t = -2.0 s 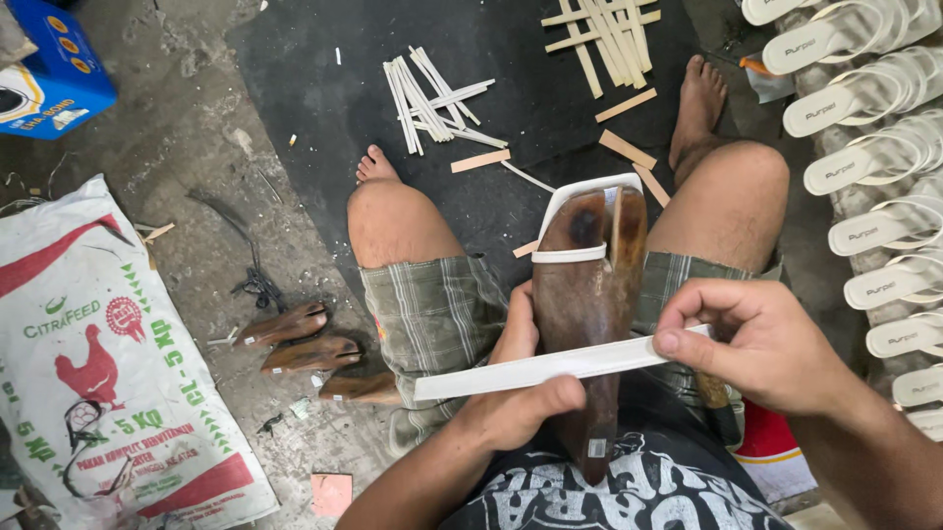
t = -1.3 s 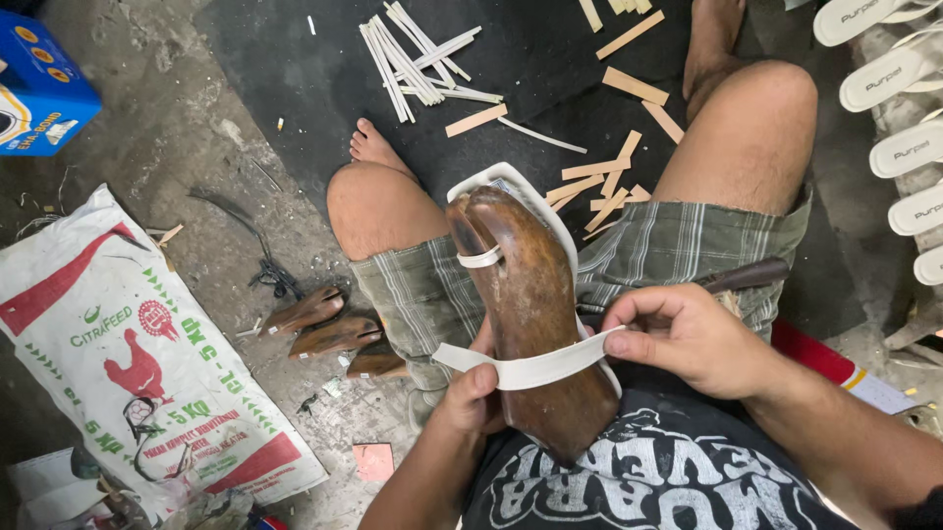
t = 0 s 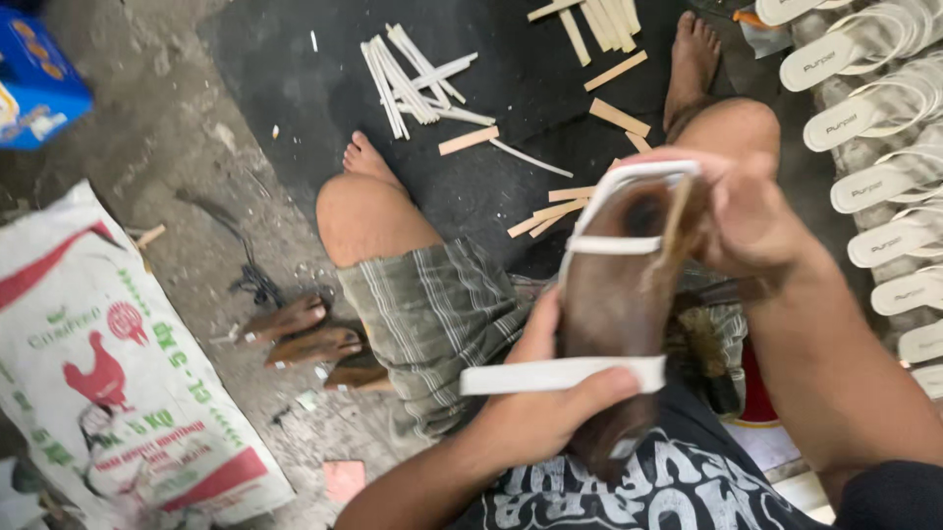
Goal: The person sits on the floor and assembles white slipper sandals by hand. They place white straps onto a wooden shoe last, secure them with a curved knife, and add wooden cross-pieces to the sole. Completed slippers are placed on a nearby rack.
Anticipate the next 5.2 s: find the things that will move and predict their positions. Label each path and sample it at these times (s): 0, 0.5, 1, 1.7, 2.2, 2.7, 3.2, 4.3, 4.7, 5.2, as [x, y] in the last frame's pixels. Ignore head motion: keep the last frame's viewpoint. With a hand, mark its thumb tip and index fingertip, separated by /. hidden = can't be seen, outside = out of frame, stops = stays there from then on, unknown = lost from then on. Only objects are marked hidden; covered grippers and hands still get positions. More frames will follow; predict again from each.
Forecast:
brown wooden shoe last: [626, 309] [680, 315] [714, 357] [583, 271] [522, 207] [519, 204] [541, 284] [521, 352] [518, 372] [517, 362]
white sandal sole with straps: [582, 236] [637, 292] [674, 315] [535, 218] [493, 163] [491, 149] [498, 180] [550, 260] [546, 286] [549, 291]
wide white strap: [567, 375] [669, 337] [705, 402] [580, 312] [520, 251] [519, 259] [543, 337] [533, 404] [528, 424] [536, 438]
thin white strap: [530, 159] [530, 159] [530, 159] [530, 159] [514, 160] [517, 155] [524, 275] [500, 330] [496, 358] [495, 376]
left hand: [623, 386]/[582, 285] [589, 331]/[605, 333] [624, 388]/[647, 348] [564, 259]/[564, 232] [504, 212]/[506, 199] [499, 211]/[503, 191] [538, 289]/[518, 231] [474, 327]/[490, 266] [465, 354]/[484, 285] [482, 372]/[481, 293]
right hand: [707, 207]/[629, 200] [760, 143]/[704, 172] [855, 200]/[770, 225] [599, 86]/[574, 146] [526, 162]/[532, 155] [530, 140]/[535, 140] [606, 233]/[599, 217] [592, 303]/[583, 289] [584, 320]/[577, 305] [579, 322]/[568, 308]

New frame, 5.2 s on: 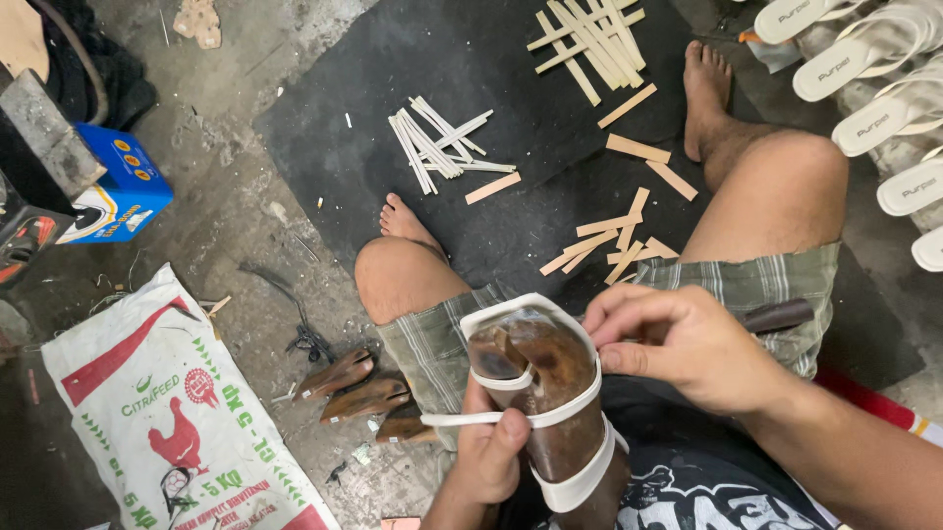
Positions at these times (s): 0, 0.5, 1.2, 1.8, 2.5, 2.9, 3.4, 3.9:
brown wooden shoe last: [551, 405] [611, 376] [689, 359] [693, 383] [525, 233] [514, 230] [503, 174] [438, 148]
white sandal sole with straps: [575, 331] [561, 274] [642, 324] [663, 349] [492, 199] [485, 199] [508, 145] [451, 126]
wide white strap: [578, 483] [622, 445] [697, 399] [676, 453] [531, 272] [521, 265] [477, 153] [417, 129]
thin white strap: [530, 420] [560, 376] [651, 328] [653, 395] [504, 222] [499, 220] [454, 120] [400, 111]
thin white strap: [489, 166] [489, 166] [489, 166] [489, 166] [476, 166] [480, 172] [416, 106] [566, 149]
left hand: [515, 417]/[510, 337] [606, 366]/[576, 308] [585, 321]/[603, 322] [656, 347]/[735, 289] [518, 227]/[516, 223] [511, 224]/[509, 219] [436, 149]/[475, 131] [385, 125]/[413, 106]
right hand: [607, 359]/[595, 346] [639, 318]/[593, 263] [736, 187]/[699, 206] [762, 246]/[701, 254] [480, 164]/[481, 158] [481, 172]/[485, 169] [486, 111]/[491, 121] [607, 150]/[607, 154]

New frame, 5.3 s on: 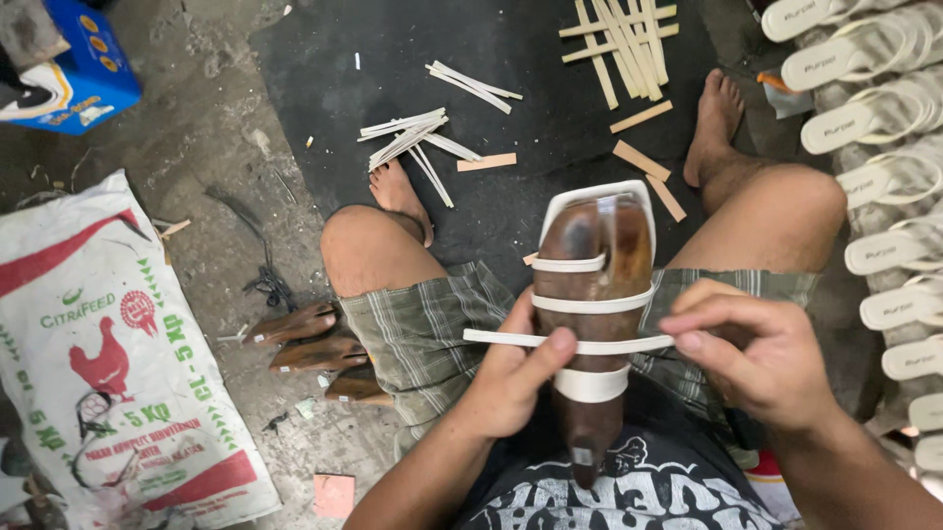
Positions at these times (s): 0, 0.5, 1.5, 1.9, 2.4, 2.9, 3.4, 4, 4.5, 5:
brown wooden shoe last: [592, 321] [531, 359] [617, 367] [681, 365] [711, 393] [633, 225] [603, 212] hidden hidden hidden
white sandal sole with straps: [567, 206] [573, 313] [592, 274] [637, 313] [682, 358] [657, 253] [604, 245] stops
wide white strap: [591, 386] [535, 406] [605, 459] [674, 396] [695, 437] [628, 321] [571, 224] stops
thin white strap: [592, 305] [536, 333] [613, 380] [682, 316] [723, 368] [614, 237] [612, 225] stops
thin white strap: [572, 344] [543, 369] [572, 400] [653, 363] [664, 414] [622, 319] [599, 264] [610, 263] stops
cobbler's hammer with curved head: hidden [738, 332] [738, 332] [716, 341] [695, 350] [678, 356] [764, 315] [664, 273] [778, 400] [692, 296]
left hand: [563, 337]/[570, 286] [479, 349]/[537, 323] [601, 411]/[587, 324] [623, 344]/[611, 343] [658, 371]/[678, 334] [615, 298]/[597, 219] [549, 220]/[518, 176] [536, 217]/[520, 200] [536, 214]/[520, 197] [532, 210]/[518, 192]
right hand: [679, 342]/[668, 328] [607, 356]/[593, 344] [715, 319]/[635, 305] [773, 194]/[719, 220] [890, 233]/[769, 247] [672, 379]/[695, 331] [760, 340]/[736, 310] [678, 314]/[647, 312] [719, 358]/[673, 352] [693, 338]/[668, 345]

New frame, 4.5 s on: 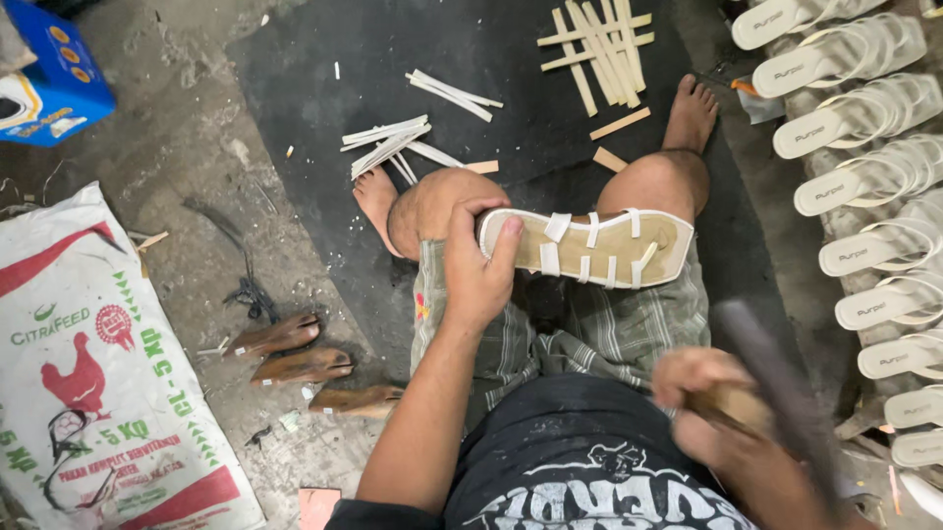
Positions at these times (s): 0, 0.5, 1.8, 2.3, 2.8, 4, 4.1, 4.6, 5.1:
white sandal sole with straps: [586, 247] [584, 245] [572, 249] [568, 255] [568, 247] [567, 245] [567, 251] [487, 281] [413, 317]
wide white strap: [556, 233] [554, 229] [540, 233] [532, 236] [531, 231] [530, 228] [535, 231] [445, 265] [367, 296]
thin white strap: [592, 230] [593, 227] [580, 232] [573, 236] [572, 232] [570, 230] [573, 236] [485, 266] [409, 301]
thin white strap: [584, 268] [584, 264] [570, 269] [564, 275] [564, 267] [563, 265] [564, 269] [473, 307] [398, 346]
cobbler's hammer with curved head: [751, 397] [669, 299] [716, 291] [757, 318] [662, 309] [684, 330] [647, 293] [694, 396] [694, 396]
left hand: [514, 220]/[499, 203] [510, 216]/[496, 199] [503, 221]/[499, 202] [498, 223]/[495, 212] [496, 214]/[490, 205] [494, 212]/[488, 203] [497, 215]/[491, 205] [412, 260]/[412, 243] [321, 281]/[324, 267]
right hand: [694, 357]/[650, 353] [669, 339]/[646, 346] [721, 357]/[732, 307] [726, 359]/[755, 313] [681, 366]/[677, 325] [653, 344]/[635, 299] [652, 349]/[638, 299] [696, 305]/[691, 305] [629, 283]/[633, 284]

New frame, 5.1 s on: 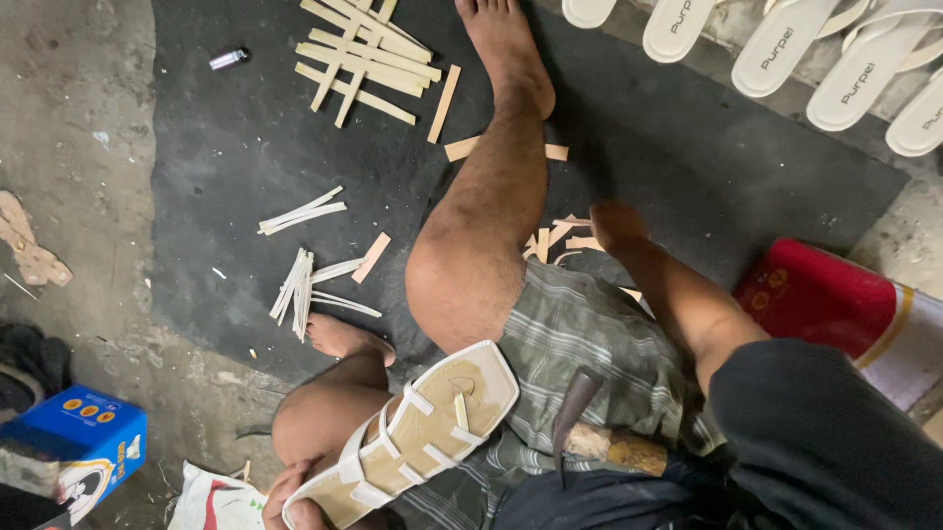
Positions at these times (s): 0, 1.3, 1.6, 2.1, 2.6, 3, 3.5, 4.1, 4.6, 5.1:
brown wooden shoe last: hidden [408, 426] [417, 408] [424, 333] [429, 322] [432, 313] [436, 304] [417, 312] [446, 326] [554, 344]
white sandal sole with straps: [405, 439] [446, 435] [439, 439] [405, 408] [402, 413] [414, 414] [411, 404] [223, 472] [249, 496] outside
wide white strap: [354, 459] [409, 425] [404, 430] [383, 396] [382, 401] [381, 408] [370, 409] [386, 527] [306, 509] outside
thin white strap: [387, 434] [438, 409] [432, 416] [408, 380] [406, 388] [404, 394] [399, 391] [290, 510] [224, 518] outside
thin white strap: [411, 474] [437, 440] [432, 443] [435, 424] [434, 433] [431, 439] [425, 433] [339, 514] [267, 516] outside
flat tan strip: [586, 243] outside [696, 214] [421, 398] [404, 423] [420, 411] [424, 398] hidden hidden hidden
left hand: [295, 504]/[295, 481] [632, 441]/[613, 376] [378, 500]/[313, 476] [339, 447]/[312, 422] [379, 428]/[320, 418] [375, 426]/[322, 423] [360, 431]/[295, 429] outside/[267, 438] outside/[273, 414] outside/[229, 420]
right hand: [582, 216]/[588, 211] [925, 169]/outside [727, 262]/[769, 213] [454, 389]/[451, 378] [401, 428]/[407, 390] [436, 402]/[453, 360] [478, 357]/[494, 334] [486, 473]/[455, 389] [458, 518]/[401, 449] [530, 508]/[469, 441]

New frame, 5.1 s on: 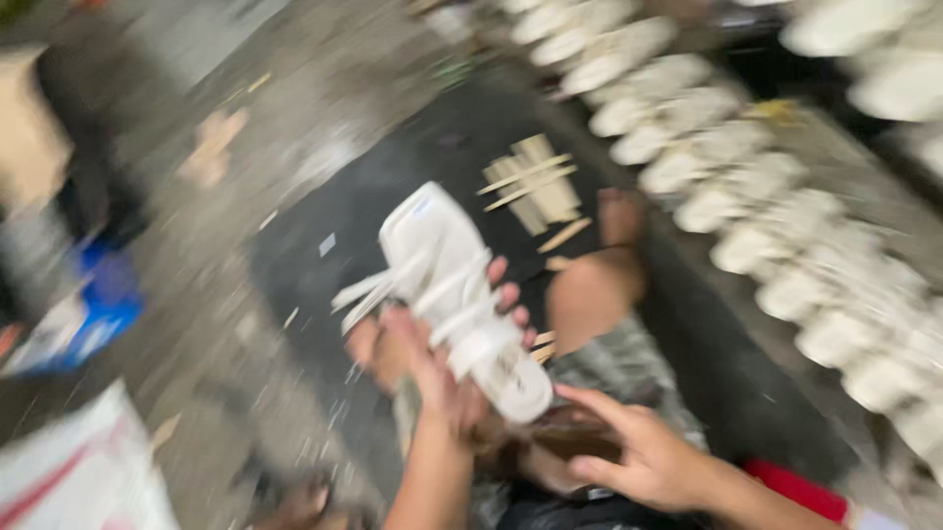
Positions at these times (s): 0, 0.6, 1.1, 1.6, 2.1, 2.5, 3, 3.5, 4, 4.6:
brown wooden shoe last: [567, 442] [559, 454] [559, 454] [559, 454] [583, 390] [586, 373] [570, 389] [587, 463] [582, 474] [585, 485]
white sandal sole with straps: [464, 302] outside outside hidden hidden hidden hidden hidden hidden hidden
wide white strap: [483, 346] outside outside hidden hidden hidden hidden hidden hidden hidden
thin white strap: [454, 291] outside outside hidden hidden hidden hidden hidden hidden hidden
thin white strap: [469, 318] outside outside hidden hidden hidden hidden hidden hidden hidden
white sandal sole with toe strap: hidden outside outside [617, 353] [396, 345] [437, 325] [496, 373] [521, 410] [514, 426] [508, 420]
left hand: [378, 319]/[491, 268] [547, 384]/[541, 348] [551, 379]/[543, 344] [571, 359]/[596, 311] [341, 331]/[393, 291] [415, 331]/[467, 301] [475, 348]/[548, 339] [495, 395]/[591, 402] [547, 388]/[546, 362] [539, 433]/[528, 386]
right hand: [580, 465]/[560, 395] outside outside [653, 504]/[652, 440] [599, 427]/[587, 382] [616, 412]/[613, 368] [607, 372]/[593, 346] [593, 355]/[580, 330] [587, 366]/[572, 340] [587, 376]/[573, 347]

